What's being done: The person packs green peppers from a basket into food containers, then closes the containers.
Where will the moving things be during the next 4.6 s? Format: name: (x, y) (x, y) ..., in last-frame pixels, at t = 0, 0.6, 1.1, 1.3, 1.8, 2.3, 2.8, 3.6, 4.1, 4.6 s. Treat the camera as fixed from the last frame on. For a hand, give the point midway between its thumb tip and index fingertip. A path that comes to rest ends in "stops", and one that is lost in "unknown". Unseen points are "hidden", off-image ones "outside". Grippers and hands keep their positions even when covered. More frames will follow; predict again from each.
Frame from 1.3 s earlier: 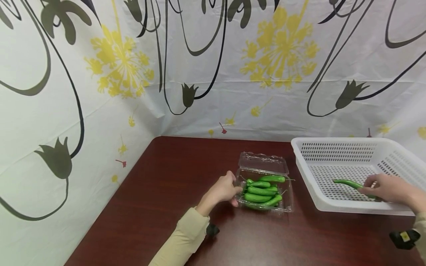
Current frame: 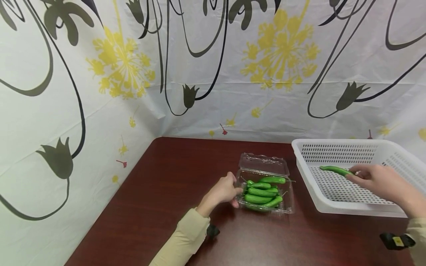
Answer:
green pepper: (339, 171) (331, 167) (325, 165) (322, 164) (317, 162) (311, 161) (305, 162) (293, 164) (287, 168) (280, 170)
right hand: (350, 176) (343, 172) (337, 170) (335, 170) (327, 168) (322, 167) (314, 167) (303, 169) (297, 172) (290, 174)

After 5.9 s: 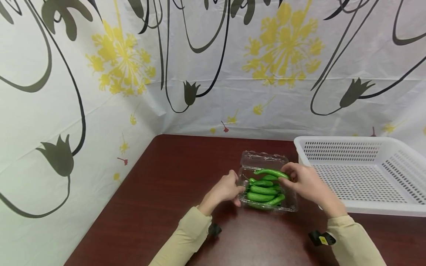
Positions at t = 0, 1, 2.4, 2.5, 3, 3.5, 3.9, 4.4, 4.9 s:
green pepper: (272, 172) (265, 180) (258, 187) stops
clear plastic clamshell container: (268, 185) (268, 185) (268, 185) (268, 185) (268, 185) (260, 186) (259, 186) (258, 184) (257, 181)
left hand: (246, 185) (246, 185) (236, 179) (235, 179) (234, 182) (236, 181) (234, 174) (238, 170) (236, 169)
right hand: (284, 177) (278, 184) (280, 177) (281, 177) (285, 173) (285, 174) (283, 172) (280, 172) (280, 170)

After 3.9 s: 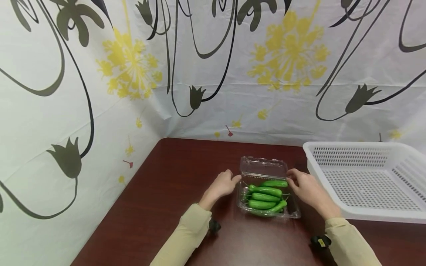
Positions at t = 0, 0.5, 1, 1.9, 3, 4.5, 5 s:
right hand: (291, 177) (288, 176) (287, 175) (287, 173) (288, 177) (292, 185) (290, 187)

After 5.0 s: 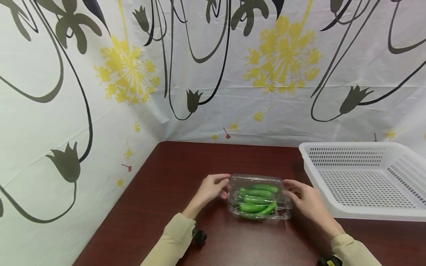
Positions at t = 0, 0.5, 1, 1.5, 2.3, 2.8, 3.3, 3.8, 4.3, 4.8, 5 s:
left hand: (233, 178) (235, 182) (233, 184) (232, 187) (232, 190) (232, 196) (233, 200) (232, 203) (233, 209) (235, 215) (236, 216)
right hand: (286, 187) (290, 190) (290, 189) (288, 192) (290, 197) (289, 207) (290, 214) (289, 216) (289, 222) stops

